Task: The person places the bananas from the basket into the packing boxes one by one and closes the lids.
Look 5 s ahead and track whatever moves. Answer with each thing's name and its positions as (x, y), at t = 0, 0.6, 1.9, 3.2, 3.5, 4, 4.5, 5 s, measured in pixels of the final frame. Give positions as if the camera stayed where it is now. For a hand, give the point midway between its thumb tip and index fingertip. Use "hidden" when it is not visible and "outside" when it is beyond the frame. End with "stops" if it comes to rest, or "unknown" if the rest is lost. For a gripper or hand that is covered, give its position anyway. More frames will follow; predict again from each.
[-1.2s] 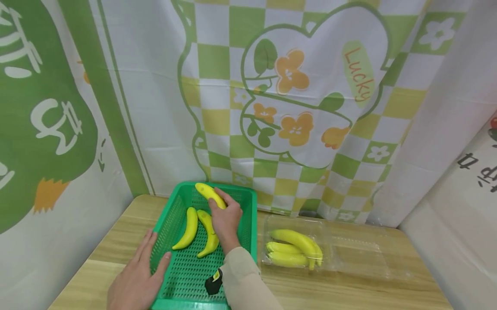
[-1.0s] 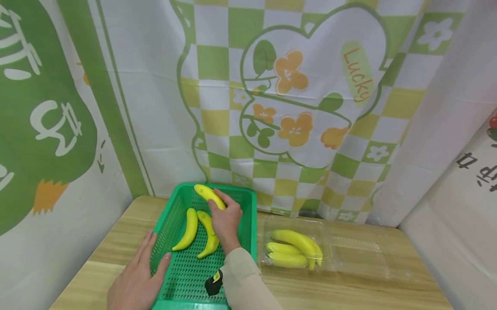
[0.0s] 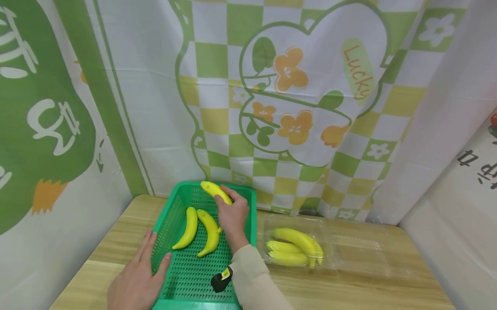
yellow banana: (224, 197) (239, 193) (304, 200) (371, 222) (373, 228) (370, 236) (365, 237) (356, 240)
right hand: (213, 189) (226, 184) (289, 190) (354, 211) (358, 218) (355, 226) (354, 230) (352, 232)

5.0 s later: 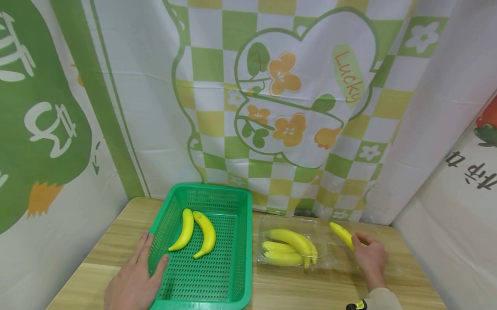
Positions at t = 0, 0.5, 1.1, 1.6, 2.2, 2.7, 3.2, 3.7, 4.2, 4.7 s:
yellow banana: (348, 239) (347, 249) stops
right hand: (346, 232) (349, 231) (353, 224) (352, 222) (351, 222) (336, 208) (310, 198) (285, 193) (258, 185) (234, 182)

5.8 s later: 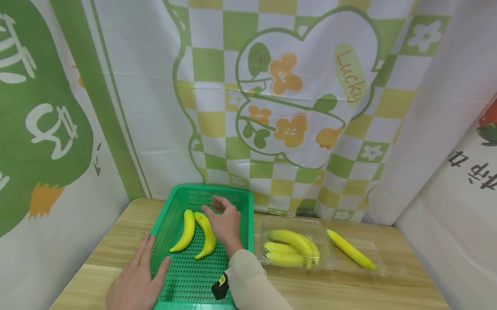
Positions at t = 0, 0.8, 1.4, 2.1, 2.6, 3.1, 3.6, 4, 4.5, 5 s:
yellow banana: (210, 235) (210, 235) (210, 235) (210, 235) (207, 228) (206, 225) (209, 215) (213, 209) stops
right hand: (202, 199) (200, 202) (199, 205) (200, 213) (201, 223) (201, 221) (200, 208) (201, 200) stops

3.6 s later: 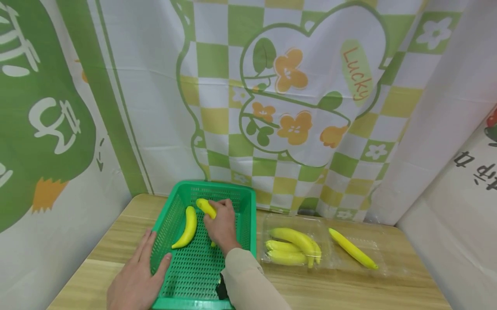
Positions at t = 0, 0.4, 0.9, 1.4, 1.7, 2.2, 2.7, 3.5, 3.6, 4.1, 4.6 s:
yellow banana: (211, 213) (216, 207) (217, 204) (217, 204) (217, 204) (217, 204) (218, 204) (219, 203) stops
right hand: (202, 206) (203, 197) (206, 194) (205, 194) (204, 194) (204, 194) (205, 193) (206, 193) stops

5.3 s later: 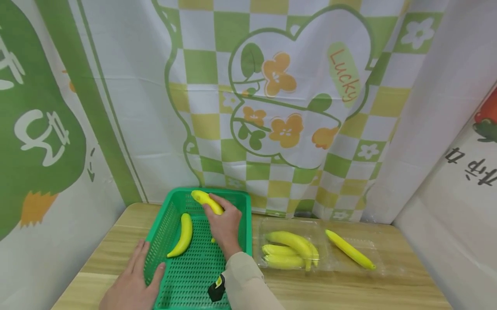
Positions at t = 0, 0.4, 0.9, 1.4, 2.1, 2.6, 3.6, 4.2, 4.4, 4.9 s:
yellow banana: (216, 207) (222, 202) (235, 199) (259, 199) (291, 208) (323, 220) (362, 236) (360, 236) (359, 237) (348, 251)
right hand: (202, 197) (208, 193) (221, 190) (244, 189) (280, 195) (312, 202) (345, 217) (347, 223) (346, 223) (345, 231)

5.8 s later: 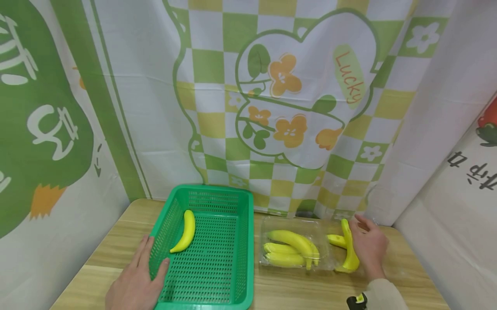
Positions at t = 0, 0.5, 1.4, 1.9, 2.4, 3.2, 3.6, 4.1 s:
right hand: (344, 215) (325, 197) (284, 185) (264, 182) (242, 179) (208, 190) (194, 193) (184, 200)

